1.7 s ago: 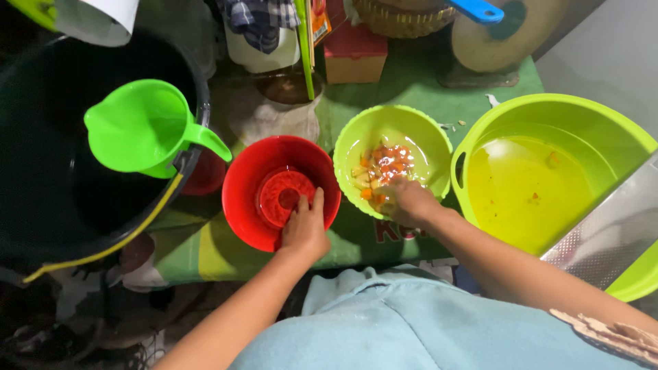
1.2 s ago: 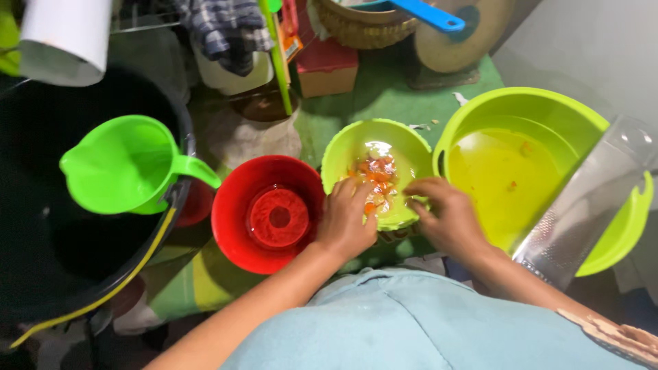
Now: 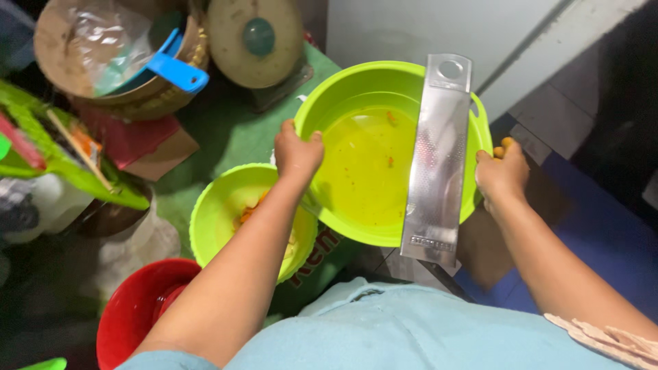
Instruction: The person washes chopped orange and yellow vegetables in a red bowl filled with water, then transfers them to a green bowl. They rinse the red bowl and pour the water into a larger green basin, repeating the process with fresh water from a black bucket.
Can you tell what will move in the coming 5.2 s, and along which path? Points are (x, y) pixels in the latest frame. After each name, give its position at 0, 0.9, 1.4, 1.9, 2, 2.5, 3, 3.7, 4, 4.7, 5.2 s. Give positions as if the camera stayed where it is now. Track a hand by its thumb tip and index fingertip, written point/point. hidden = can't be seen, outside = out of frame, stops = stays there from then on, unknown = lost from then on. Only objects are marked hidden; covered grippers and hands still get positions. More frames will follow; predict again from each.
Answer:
chopped orange and yellow vegetables: (252, 214) (252, 214) (252, 214) (252, 214) (252, 214) (256, 229) (260, 234) (265, 242) (269, 239) (266, 225) (263, 229)
left hand: (318, 133)/(291, 121) (322, 103)/(298, 98) (315, 139)/(290, 115) (231, 243)/(205, 218) (234, 255)/(220, 233) (265, 269)/(242, 233) (265, 257)/(245, 233) (270, 268)/(252, 231) (271, 263)/(258, 234) (268, 259)/(249, 227) (262, 240)/(236, 223)
right hand: (482, 155)/(505, 142) (487, 155)/(486, 143) (463, 135)/(484, 109) (274, 235)/(255, 210) (273, 256)/(252, 224) (271, 260)/(250, 228) (272, 248)/(266, 231) (276, 267)/(259, 222) (280, 261)/(269, 233) (268, 248)/(256, 219) (257, 235)/(259, 211)

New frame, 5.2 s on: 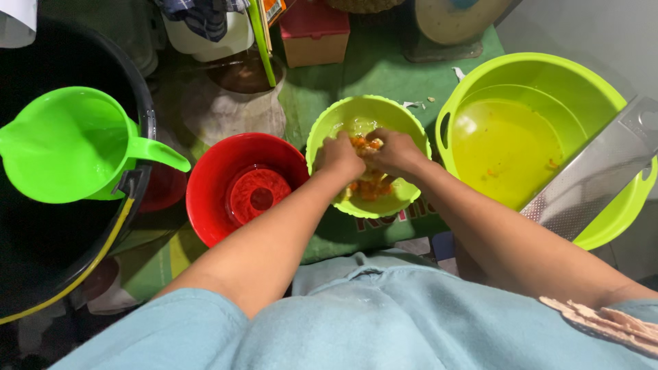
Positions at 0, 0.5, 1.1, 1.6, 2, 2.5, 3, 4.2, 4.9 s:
left hand: (363, 167)/(345, 140) (359, 178)/(356, 150) (367, 170)/(350, 130) (355, 184)/(351, 144) (354, 156)/(340, 140) (360, 184)/(351, 137) (358, 163)/(349, 146) (356, 150)/(338, 128) (353, 179)/(345, 143)
right hand: (364, 160)/(370, 142) (361, 190)/(363, 147) (363, 159)/(360, 118) (363, 177)/(368, 145) (365, 153)/(374, 147) (362, 181)/(359, 136) (365, 164)/(371, 153) (361, 148)/(374, 125) (362, 177)/(364, 150)

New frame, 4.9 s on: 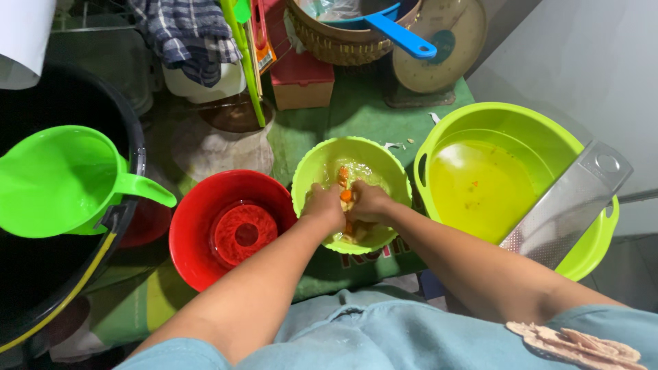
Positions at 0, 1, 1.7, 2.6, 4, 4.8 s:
chopped orange and yellow vegetables: (347, 197) (347, 204) (331, 214) (342, 222) (341, 214) (332, 219)
left hand: (340, 221)/(333, 186) (350, 230)/(337, 195) (341, 233)/(325, 190) (342, 241)/(325, 205) (329, 201)/(327, 190) (305, 233)/(305, 216)
right hand: (349, 220)/(351, 193) (351, 224)/(356, 197) (349, 225)/(324, 183) (354, 223)/(324, 190) (348, 210)/(348, 196) (345, 206)/(344, 193)

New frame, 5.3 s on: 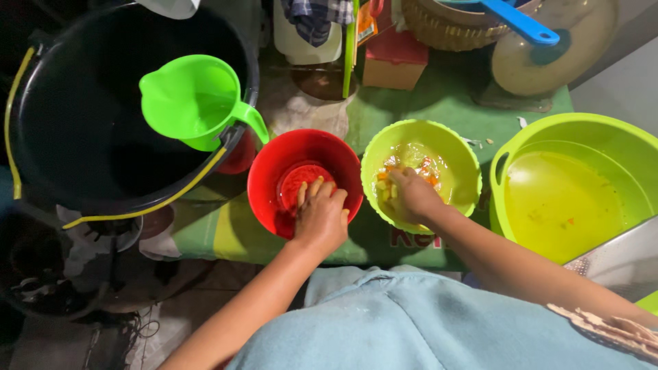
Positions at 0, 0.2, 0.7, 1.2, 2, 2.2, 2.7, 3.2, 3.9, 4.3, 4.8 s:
chopped orange and yellow vegetables: (405, 180) (396, 191) (377, 176) stops
pale yellow vegetable chunk: hidden hidden (388, 174) (330, 197) (294, 181) stops
pale yellow vegetable chunk: hidden hidden hidden hidden hidden hidden hidden (338, 177) (313, 196) stops
left hand: (345, 213)/(343, 199) (337, 218)/(330, 198) (332, 237)/(339, 223) (318, 195)/(298, 140) (299, 192)/(287, 154) (301, 192)/(288, 154) (306, 188)/(289, 153) (306, 192)/(290, 158) (289, 196)/(276, 159) (287, 204)/(273, 169) (298, 195)/(282, 163)
right hand: (391, 200)/(390, 175) (406, 192)/(404, 171) (386, 177)/(397, 167) (335, 202)/(347, 196) (389, 188)/(393, 183) (382, 195)/(387, 186) (388, 193)/(389, 188) (345, 182)/(353, 173) (381, 182)/(380, 173) (385, 192)/(391, 182) (398, 195)/(398, 178)

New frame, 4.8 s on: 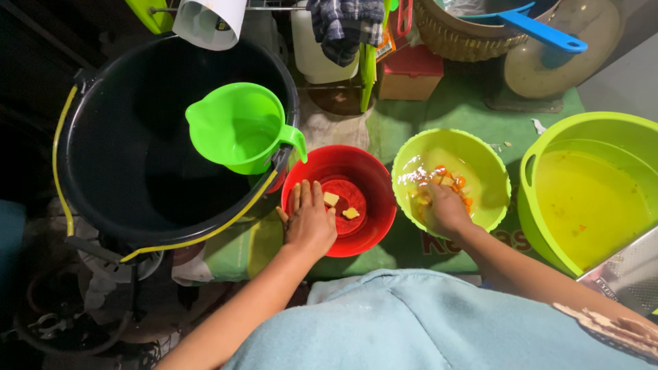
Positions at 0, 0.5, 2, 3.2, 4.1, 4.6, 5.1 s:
pale yellow vegetable chunk: hidden (452, 179) (357, 186) stops
pale yellow vegetable chunk: hidden hidden hidden (402, 173) (365, 194) stops
left hand: (333, 211)/(314, 182) (343, 214)/(326, 185) (333, 254)/(313, 174) unknown
right hand: (426, 204)/(424, 188) (445, 205)/(437, 188) (427, 190)/(419, 179) (397, 173)/(410, 168) (446, 191)/(451, 183) (441, 197)/(437, 191) (403, 177)/(403, 170)

